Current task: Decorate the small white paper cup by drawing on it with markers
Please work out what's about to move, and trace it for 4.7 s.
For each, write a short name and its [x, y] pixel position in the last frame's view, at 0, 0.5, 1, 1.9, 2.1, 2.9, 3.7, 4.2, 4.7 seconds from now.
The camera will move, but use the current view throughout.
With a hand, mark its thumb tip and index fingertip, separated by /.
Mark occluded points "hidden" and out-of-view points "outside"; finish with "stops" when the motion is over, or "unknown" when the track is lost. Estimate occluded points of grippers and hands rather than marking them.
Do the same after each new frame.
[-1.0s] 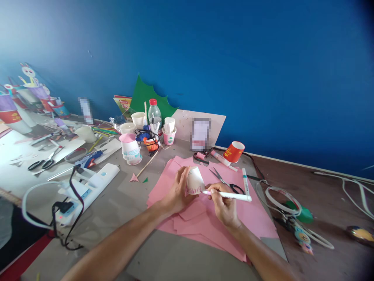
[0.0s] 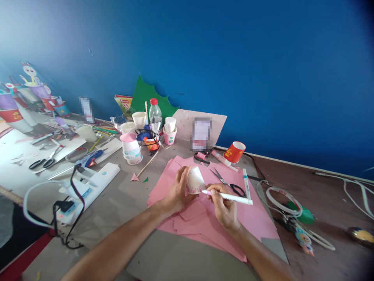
white marker with pink tip: [227, 197] [227, 197] [226, 197] [228, 196] [229, 195] [229, 194] [235, 188] [221, 192] [216, 193]
left hand: [197, 191]/[191, 166] [197, 192]/[191, 167] [197, 192]/[191, 166] [197, 192]/[191, 166] [197, 192]/[192, 166] [197, 192]/[192, 166] [196, 192]/[189, 166] [197, 190]/[184, 164] [200, 197]/[186, 162]
right hand: [214, 189]/[208, 195] [213, 189]/[208, 195] [211, 190]/[207, 196] [214, 188]/[209, 194] [215, 187]/[210, 193] [215, 186]/[211, 193] [227, 177]/[219, 175] [211, 185]/[211, 175] [209, 185]/[208, 177]

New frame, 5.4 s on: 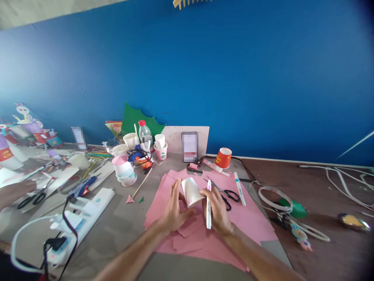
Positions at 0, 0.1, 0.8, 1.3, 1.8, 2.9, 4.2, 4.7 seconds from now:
white marker with pink tip: [209, 205] [208, 205] [205, 206] [217, 209] [219, 206] [217, 204] [217, 200] [216, 204]
right hand: [206, 199]/[199, 194] [206, 200]/[198, 195] [204, 201]/[194, 194] [207, 203]/[195, 194] [209, 198]/[199, 195] [205, 198]/[201, 197] [204, 196]/[201, 202] [204, 199]/[196, 200]

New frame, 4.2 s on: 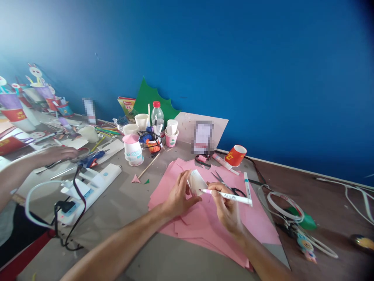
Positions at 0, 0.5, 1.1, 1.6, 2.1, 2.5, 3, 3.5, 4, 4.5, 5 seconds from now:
white marker with pink tip: [227, 196] [225, 199] [223, 200] stops

